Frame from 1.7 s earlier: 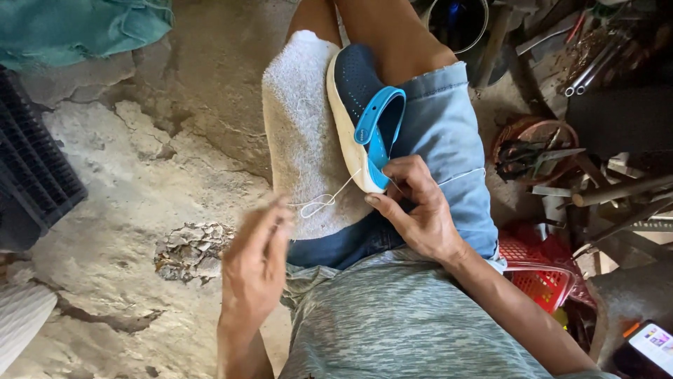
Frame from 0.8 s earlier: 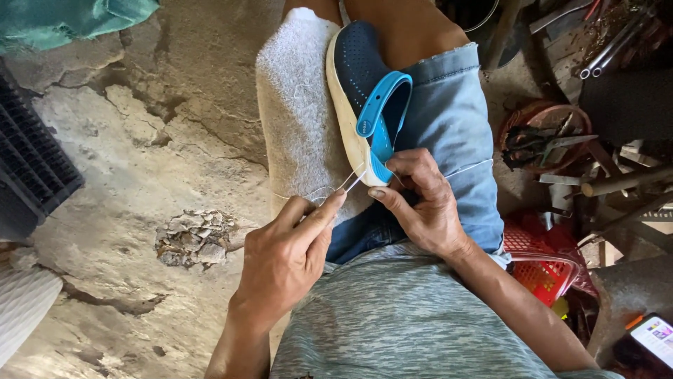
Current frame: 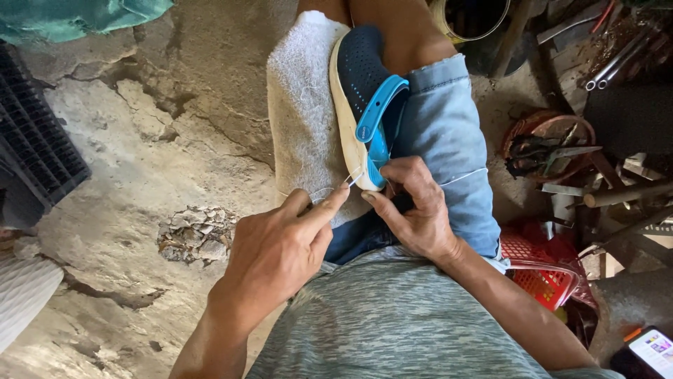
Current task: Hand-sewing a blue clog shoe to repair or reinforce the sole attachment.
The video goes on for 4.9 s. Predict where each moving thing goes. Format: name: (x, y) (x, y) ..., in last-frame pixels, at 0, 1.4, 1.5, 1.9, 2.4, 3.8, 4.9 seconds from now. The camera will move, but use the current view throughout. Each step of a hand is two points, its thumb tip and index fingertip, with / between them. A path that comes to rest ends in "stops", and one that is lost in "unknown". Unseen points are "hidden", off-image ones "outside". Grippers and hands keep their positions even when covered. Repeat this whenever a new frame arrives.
blue clog with white sole: (365, 107) (368, 135) (364, 152) (350, 137) (347, 128) (350, 126) (356, 129)
sewing awl: (345, 185) (331, 199) (327, 197) (312, 189) (312, 183) (320, 186) (270, 219)
white thread: (355, 177) (354, 200) (360, 203) (386, 166) (361, 193) (345, 185) (311, 199)
left hand: (326, 222)/(346, 187) (313, 213)/(341, 190) (301, 218)/(323, 202) (290, 201)/(309, 191) (289, 197)/(308, 186) (299, 201)/(319, 190) (293, 225)/(256, 241)
right hand: (368, 195)/(379, 174) (360, 211)/(360, 195) (368, 225)/(362, 217) (485, 157)/(488, 144) (383, 207)/(377, 199) (356, 190)/(339, 177) (355, 190)/(338, 160)

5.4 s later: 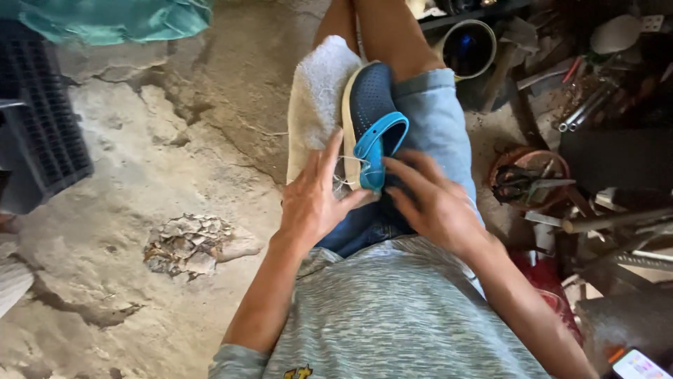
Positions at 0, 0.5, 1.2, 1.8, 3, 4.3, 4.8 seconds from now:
sewing awl: (317, 190) (354, 173) (353, 179) (330, 196) (322, 193) (243, 209) (345, 175)
white thread: (355, 163) (412, 191) (413, 177) (358, 174) (356, 170) (339, 167) (382, 167)
left hand: (370, 194)/(337, 128) (377, 190)/(345, 118) (371, 207)/(347, 125) (357, 187)/(359, 185) (348, 189)/(346, 183) (265, 191)/(244, 161) (368, 177)/(319, 130)
right hand: (390, 196)/(381, 160) (529, 249)/(507, 258) (501, 151)/(526, 139) (364, 188)/(375, 172) (404, 173)/(407, 171) (409, 165)/(406, 149) (390, 174)/(402, 184)

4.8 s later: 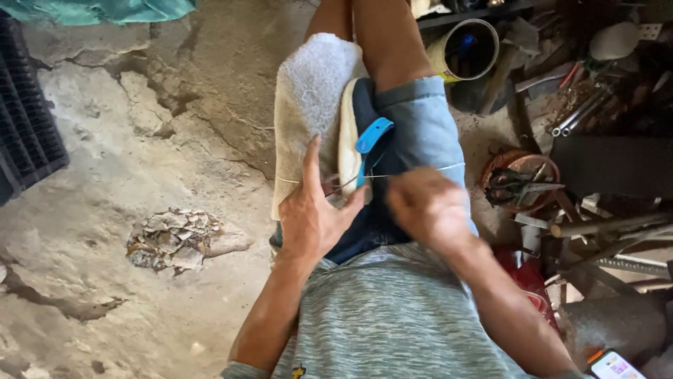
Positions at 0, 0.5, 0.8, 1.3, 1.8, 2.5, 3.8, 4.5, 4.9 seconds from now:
blue clog with white sole: (362, 138) (363, 137) (363, 137) (359, 135) (357, 142) (422, 96) (372, 134) stops
sewing awl: (342, 186) hidden hidden hidden hidden (321, 277) (338, 195) stops
white thread: (379, 176) (370, 178) (337, 188) (341, 188) (326, 192) (334, 247) (327, 157) (327, 160) (325, 163)
left hand: (366, 189)/(316, 139) (340, 203)/(346, 201) (345, 221)/(353, 239) (344, 201)/(353, 215) (327, 207)/(332, 227) (347, 261)/(367, 237) (323, 222)/(337, 200) (324, 225)/(340, 202) (321, 227)/(337, 200)
right hand: (386, 184)/(399, 195) (408, 177)/(390, 184) (375, 173)/(370, 168) (375, 149)/(385, 154) (363, 157)/(377, 163) (405, 224)/(411, 190) (357, 193)/(364, 180) (357, 195)/(364, 184) (355, 195)/(361, 185)

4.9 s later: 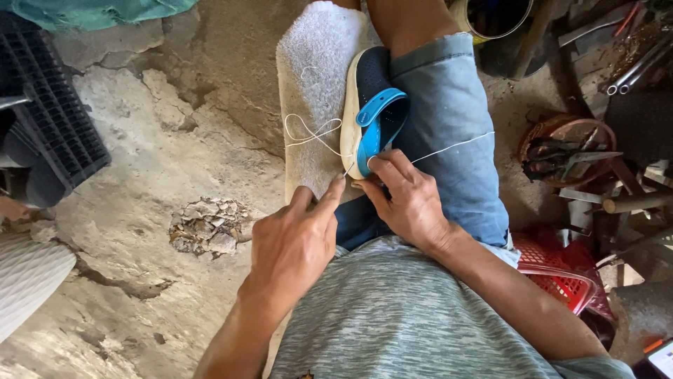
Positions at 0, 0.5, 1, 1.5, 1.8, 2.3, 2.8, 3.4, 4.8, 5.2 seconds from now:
blue clog with white sole: (371, 113) (371, 111) (373, 112) (364, 115) (364, 111) (361, 113) (361, 115) (364, 115) (375, 126) (375, 126)
sewing awl: (345, 176) (349, 166) (334, 162) (319, 159) (322, 160) (322, 161) (325, 162) (329, 160) (308, 197) (307, 205)
white thread: (329, 146) (328, 144) (324, 142) (390, 135) (354, 159) (358, 160) (349, 157) (356, 156) (345, 176) (363, 146)
left hand: (325, 214)/(342, 185) (328, 202)/(343, 173) (322, 187)/(346, 165) (293, 184)/(316, 160) (297, 180)/(320, 163) (298, 180)/(324, 165) (302, 178)/(326, 168) (306, 184)/(330, 169) (350, 210)/(316, 185) (352, 210)/(329, 185)
right hand: (363, 178)/(369, 167) (359, 177)/(362, 167) (353, 177)/(358, 167) (497, 123)/(509, 113) (377, 164)/(373, 163) (413, 164)/(402, 164) (360, 162)/(350, 142) (372, 156)/(358, 139) (401, 166)/(396, 165) (443, 110)/(438, 117)

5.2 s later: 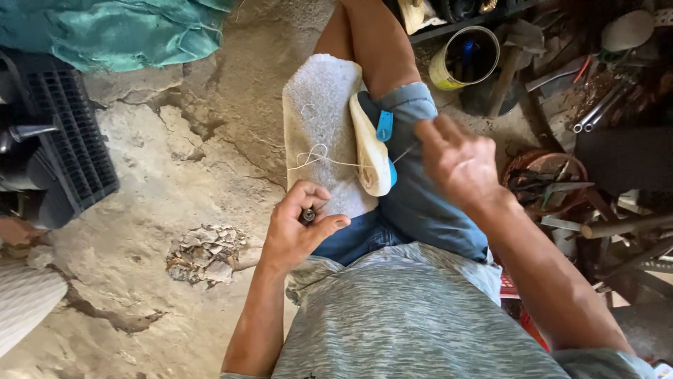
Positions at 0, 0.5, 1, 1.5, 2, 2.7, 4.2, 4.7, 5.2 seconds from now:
sewing awl: (308, 215) (335, 213) (324, 252) (311, 204) (264, 225) (134, 262) (335, 212) hidden hidden
white thread: (357, 165) (351, 172) (350, 211) (335, 190) (322, 191) (327, 184) (375, 164) (360, 182) (357, 182)
left hand: (348, 219)/(327, 198) (362, 198)/(359, 190) (356, 244)/(349, 260) (321, 202)/(308, 208) (298, 220)/(299, 209) (163, 248)/(162, 269) (359, 195)/(367, 186) (359, 199)/(368, 188) (355, 197)/(362, 187)
right hand: (426, 135)/(422, 141) (395, 185)/(396, 168) (351, 194)/(362, 180) (358, 197)/(369, 166) (386, 178)/(378, 157) (462, 133)/(486, 137) (411, 143)/(427, 164) (376, 165)/(377, 169) (370, 153)/(384, 151)

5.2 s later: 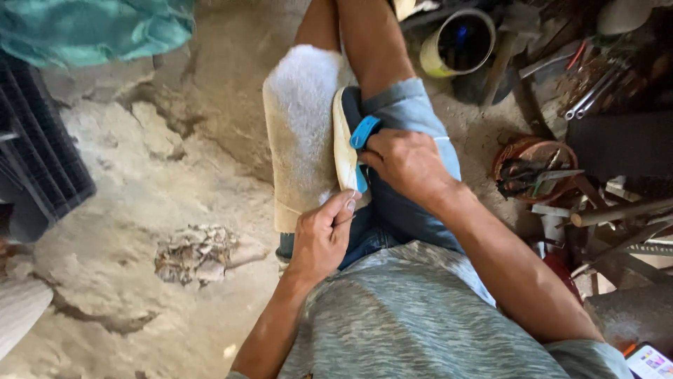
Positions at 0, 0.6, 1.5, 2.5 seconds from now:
sewing awl: hidden (327, 203) (327, 205) (337, 187)
white thread: (350, 187) (421, 166) (416, 171) (418, 164)
left hand: (348, 205)/(356, 194) (319, 224)/(323, 199) (316, 237)/(322, 212) (322, 215)/(336, 187)
right hand: (362, 154)/(377, 151) (354, 198)/(364, 178) (345, 203)/(354, 183) (347, 193)/(352, 180)

